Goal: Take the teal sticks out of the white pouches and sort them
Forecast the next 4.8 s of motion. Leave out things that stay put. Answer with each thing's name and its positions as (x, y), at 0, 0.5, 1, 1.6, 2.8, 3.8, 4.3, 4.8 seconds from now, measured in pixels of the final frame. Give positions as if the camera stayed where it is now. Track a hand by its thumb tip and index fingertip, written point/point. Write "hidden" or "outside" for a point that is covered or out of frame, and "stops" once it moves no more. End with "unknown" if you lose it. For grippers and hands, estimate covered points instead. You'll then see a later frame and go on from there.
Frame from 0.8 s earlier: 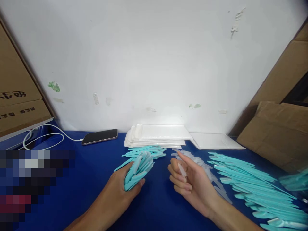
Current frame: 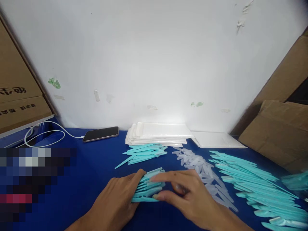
bunch of teal sticks: (146, 186) (144, 178) (146, 182) (147, 183) (144, 184) (142, 180) (145, 182) (148, 184)
translucent plastic cap: hidden (175, 155) (169, 164) (162, 175) hidden (178, 192) stops
left hand: (138, 191)/(146, 183) (138, 183)/(145, 174) (137, 188)/(147, 179) (136, 189)/(146, 181) (132, 191)/(142, 171) (150, 192)/(148, 189) unknown
right hand: (157, 194)/(151, 180) (178, 154)/(176, 155) (174, 154)/(171, 167) (165, 173)/(162, 177) (213, 154)/(217, 167) (159, 174)/(156, 152) (160, 184)/(165, 176) (158, 178)/(164, 183)

